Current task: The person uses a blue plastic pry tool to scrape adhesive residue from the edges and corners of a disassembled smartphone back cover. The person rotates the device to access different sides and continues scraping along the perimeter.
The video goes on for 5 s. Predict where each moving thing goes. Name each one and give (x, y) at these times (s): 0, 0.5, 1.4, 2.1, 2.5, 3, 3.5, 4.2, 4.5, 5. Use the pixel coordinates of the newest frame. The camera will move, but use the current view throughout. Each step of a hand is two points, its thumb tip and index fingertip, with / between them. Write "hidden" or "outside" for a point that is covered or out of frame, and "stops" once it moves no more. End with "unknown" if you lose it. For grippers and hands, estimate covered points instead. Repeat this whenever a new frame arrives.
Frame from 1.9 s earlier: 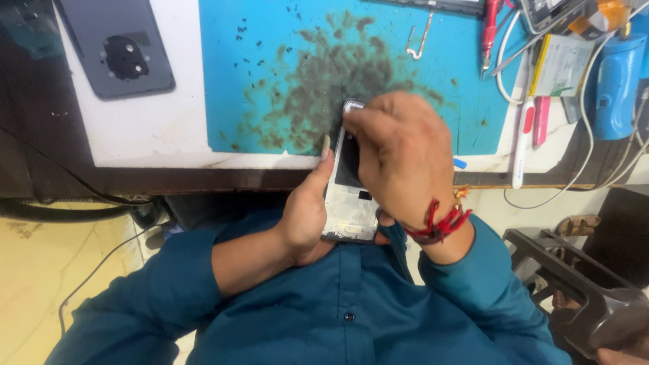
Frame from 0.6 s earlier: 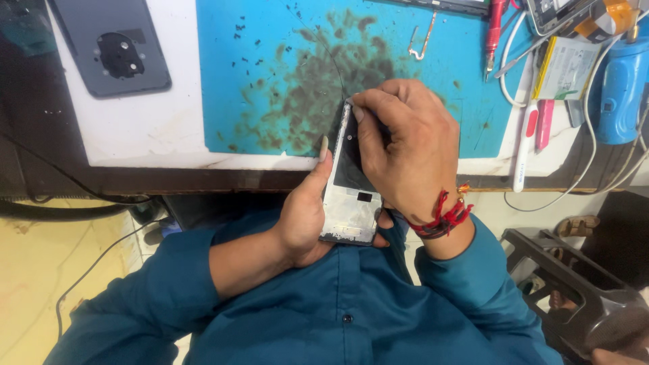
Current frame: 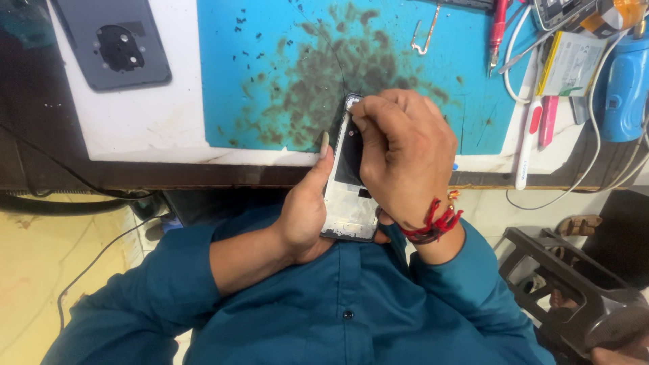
blue plastic scraper tool with metal blade: (404, 137) (398, 126) hidden (403, 135) (400, 128) (401, 123) (401, 126) (404, 127) (404, 131) (405, 138)
right hand: (363, 115)/(362, 107) (367, 104)/(367, 98) (366, 109)/(363, 101) (361, 116)/(358, 107) (367, 105)/(367, 98) (363, 102)/(364, 94) (359, 109)/(361, 99) stops

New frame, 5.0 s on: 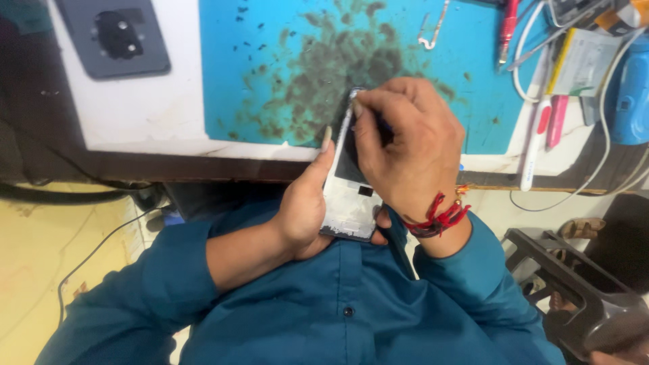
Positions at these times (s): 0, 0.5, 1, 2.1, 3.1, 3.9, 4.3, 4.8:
smartphone frame with black and silver inner plate: (358, 166) (357, 166) (360, 165) (359, 166) (358, 166) (378, 87) (373, 41) outside
blue plastic scraper tool with metal blade: (408, 134) (405, 126) (410, 126) (410, 130) (408, 136) (423, 179) (386, 193) hidden
left hand: (324, 138)/(382, 166) (324, 136)/(386, 169) (327, 139)/(388, 167) (325, 140)/(383, 167) (329, 145)/(378, 163) (328, 114)/(369, 97) (308, 63)/(385, 50) (185, 6)/outside
right hand: (359, 109)/(363, 96) (365, 103)/(366, 92) (365, 110)/(359, 99) (363, 113)/(357, 105) (362, 126)/(355, 116) (378, 146)/(422, 89) (353, 170)/(347, 125) (370, 156)/(365, 104)

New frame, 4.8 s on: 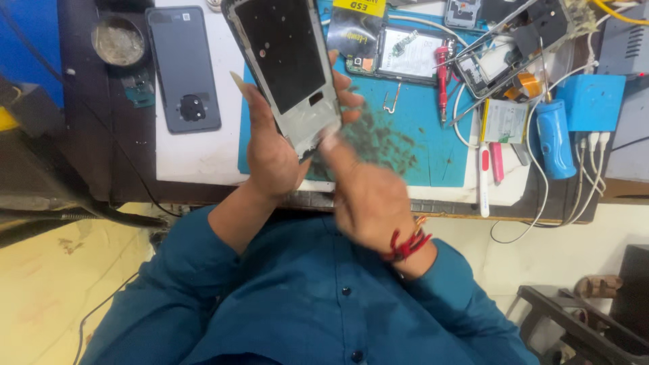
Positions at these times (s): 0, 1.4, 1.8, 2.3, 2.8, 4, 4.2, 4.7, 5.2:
smartphone frame with black and silver inner plate: (289, 69) (313, 120) (319, 124) (311, 132) (284, 157) (295, 159) stops
left hand: (241, 92)/(327, 61) (276, 164)/(328, 108) (295, 178)/(327, 114) (322, 203)/(318, 108) (320, 190)/(308, 124) (320, 189)/(306, 132) (320, 189)/(306, 133) (321, 187)/(305, 122) (319, 187)/(305, 123)
right hand: (346, 180)/(335, 141) (337, 153)/(331, 145) (335, 171)/(321, 156) (355, 161)/(348, 151) (340, 143)/(337, 137) (334, 139)/(326, 131) (336, 141)/(330, 135) (335, 135)/(329, 129) (336, 134)/(331, 130)

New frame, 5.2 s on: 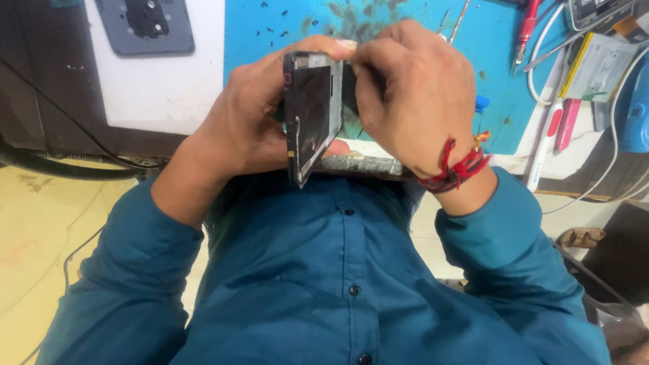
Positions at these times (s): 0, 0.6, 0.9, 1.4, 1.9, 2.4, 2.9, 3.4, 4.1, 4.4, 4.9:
smartphone frame with black and silver inner plate: (314, 112) (312, 113) (296, 118) (301, 142) (294, 141) stops
blue plastic scraper tool with metal blade: (416, 83) (414, 95) (436, 75) (461, 158) (429, 171) (428, 171) (424, 172) (406, 126) (416, 118) (420, 112) (432, 116)
left hand: (341, 154)/(332, 60) (345, 154)/(334, 64) (341, 158)/(319, 69) (352, 165)/(309, 96) (348, 160)/(303, 92) stops
right hand: (369, 76)/(363, 70) (365, 82)/(364, 72) (425, 84)/(440, 63) (418, 124)/(420, 88) (388, 138)/(388, 121) (385, 140)/(385, 125) (384, 139)/(384, 125) (366, 94)/(366, 75) (372, 88)/(371, 73) (373, 85)/(371, 69) (375, 90)/(374, 78)

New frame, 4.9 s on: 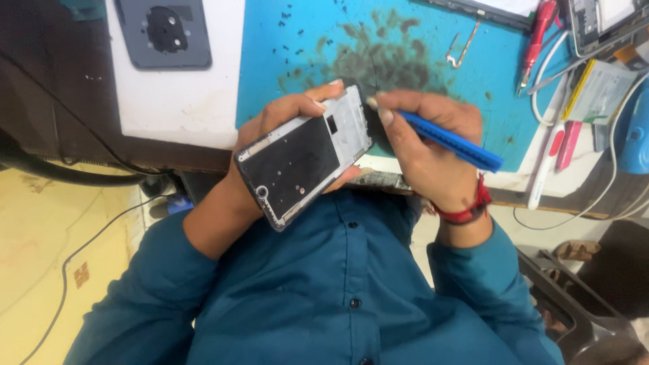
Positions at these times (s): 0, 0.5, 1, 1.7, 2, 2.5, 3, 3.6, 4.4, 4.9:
smartphone frame with black and silver inner plate: (306, 155) (306, 155) (306, 156) (305, 154) (306, 156) (305, 156) (304, 155) (327, 165) (317, 158) (315, 154)
blue plastic scraper tool with metal blade: (439, 136) (437, 116) (434, 123) (449, 105) (450, 104) (452, 139) (444, 152) (420, 151) (387, 173) (428, 123)
left hand: (357, 177)/(318, 110) (356, 176)/(319, 109) (357, 176)/(320, 108) (353, 178)/(322, 110) (353, 180)/(322, 113) (352, 178)/(323, 113) (355, 176)/(324, 110) (360, 194)/(315, 115) (354, 185)/(305, 123) (352, 184)/(303, 122)
right hand: (384, 108)/(383, 97) (382, 98)/(379, 85) (382, 100)/(380, 85) (385, 104)/(378, 91) (389, 106)/(381, 94) (393, 134)/(386, 121) (392, 130)/(388, 120) (377, 119)/(382, 101) (348, 131)/(343, 116) (362, 102)/(358, 86)

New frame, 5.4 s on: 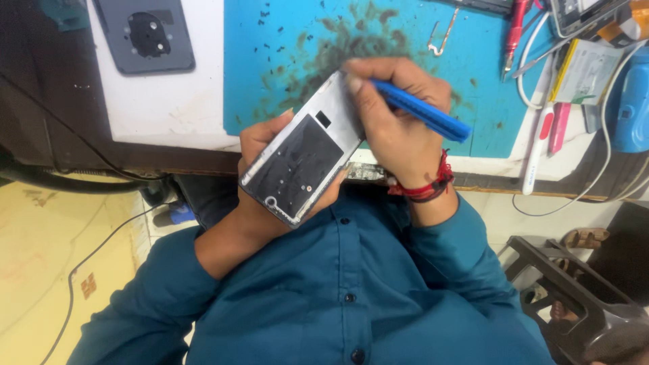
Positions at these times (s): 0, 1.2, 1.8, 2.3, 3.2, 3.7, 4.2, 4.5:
smartphone frame with black and silver inner plate: (305, 149) (306, 150) (306, 150) (304, 149) (285, 135) (306, 68) (349, 62) (357, 72)
blue plastic scraper tool with metal blade: (412, 105) (403, 114) (401, 114) (402, 116) (490, 147) (468, 159) (432, 141) (428, 144)
left hand: (343, 174)/(289, 119) (346, 171)/(289, 118) (348, 171)/(293, 118) (347, 171)/(290, 119) (313, 182)/(294, 86) (226, 43)/(325, 34) (349, 23)/(380, 22) (377, 47)/(388, 21)
right hand: (354, 81)/(353, 67) (348, 81)/(351, 66) (351, 76)/(356, 68) (358, 75)/(363, 71) (454, 116)/(462, 94) (449, 147)/(456, 105) (391, 124)/(395, 110) (387, 125)/(390, 114)

